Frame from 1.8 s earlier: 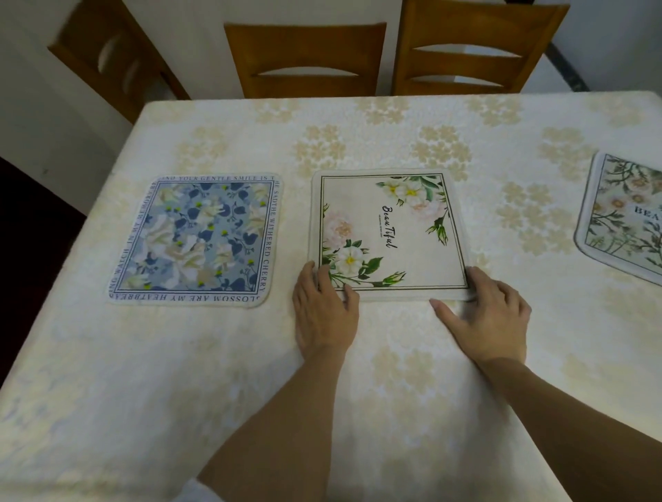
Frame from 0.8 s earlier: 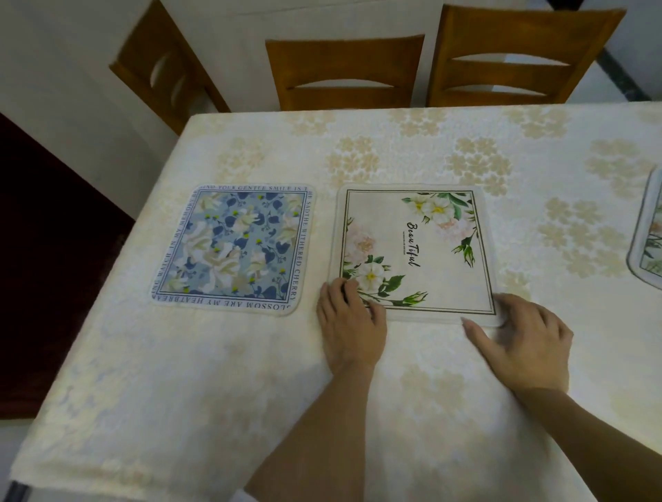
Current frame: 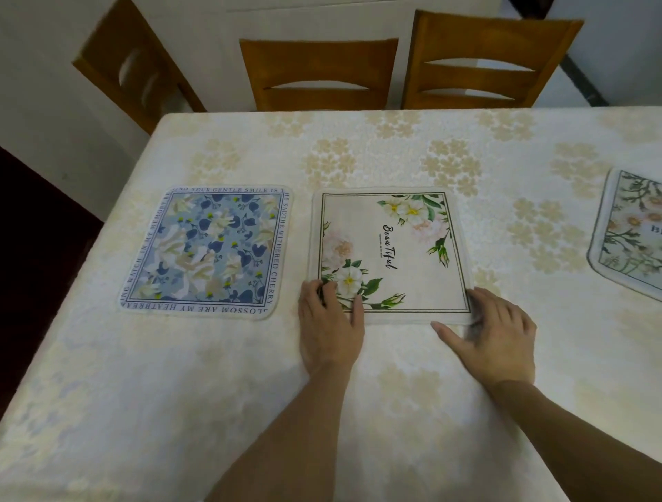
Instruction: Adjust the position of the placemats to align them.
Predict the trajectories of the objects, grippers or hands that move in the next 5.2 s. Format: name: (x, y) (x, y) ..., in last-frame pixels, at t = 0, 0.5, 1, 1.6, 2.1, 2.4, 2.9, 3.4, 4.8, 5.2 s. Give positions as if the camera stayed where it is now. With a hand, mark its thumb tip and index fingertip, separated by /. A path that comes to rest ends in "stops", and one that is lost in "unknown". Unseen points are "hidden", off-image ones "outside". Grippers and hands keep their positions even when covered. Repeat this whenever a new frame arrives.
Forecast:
green wildflower placemat: (636, 232) (636, 232) (636, 232) (636, 232) (636, 232) (636, 232) (636, 232) outside outside outside
left hand: (357, 296)/(331, 289) (396, 321)/(348, 272) (392, 316)/(348, 268) (393, 313)/(346, 275) (390, 313)/(347, 278) (386, 310)/(349, 275) (581, 328)/(555, 291) (651, 301)/(618, 264) (652, 292)/(597, 279) outside/(603, 277)
right hand: (437, 323)/(469, 294) (436, 322)/(470, 293) (439, 320)/(472, 293) (438, 321)/(470, 294) (439, 319)/(470, 293) (448, 316)/(471, 292) (622, 314)/(617, 302) outside outside outside

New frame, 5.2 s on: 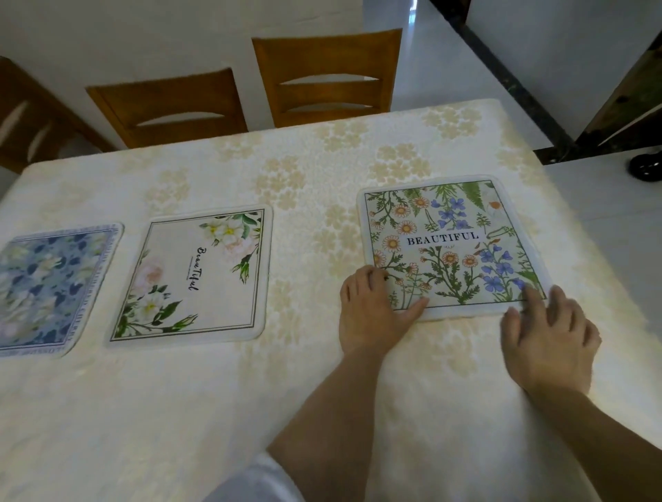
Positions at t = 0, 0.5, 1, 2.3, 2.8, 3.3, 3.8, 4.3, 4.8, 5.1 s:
green wildflower placemat: (446, 243) (440, 242) (438, 242) (421, 241) (394, 243) (356, 246) (358, 248) (382, 245) stops
left hand: (424, 297)/(383, 275) (415, 307)/(376, 282) (428, 319)/(378, 297) (430, 315)/(369, 295) (384, 322)/(337, 301) (331, 322)/(289, 301) (329, 320)/(286, 303) (343, 326)/(313, 299) (339, 326)/(317, 302) (336, 325)/(314, 305)
right hand: (515, 310)/(534, 291) (514, 315)/(531, 292) (526, 315)/(539, 286) (518, 314)/(538, 283) (479, 313)/(499, 283) (426, 311)/(455, 285) (423, 312)/(451, 291) (461, 299)/(471, 295) (417, 320)/(447, 286) (414, 324)/(417, 294)

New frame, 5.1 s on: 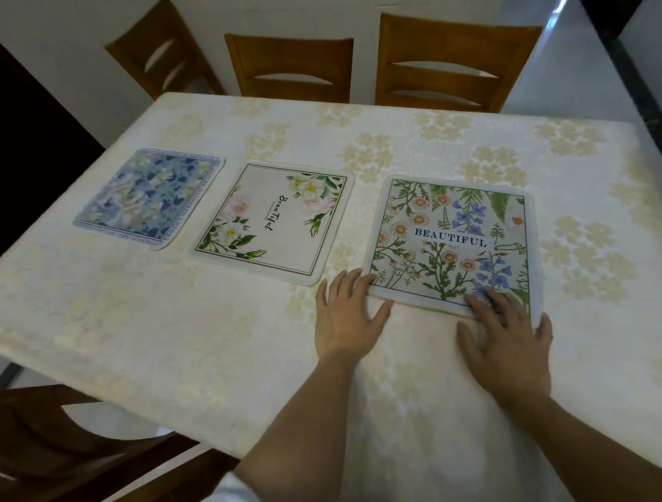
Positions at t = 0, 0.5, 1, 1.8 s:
green wildflower placemat: (451, 242) (447, 242) (437, 242) (441, 240)
right hand: (465, 323)/(476, 296) (468, 317)/(520, 297) (465, 322)/(494, 295) (464, 317)/(516, 298)

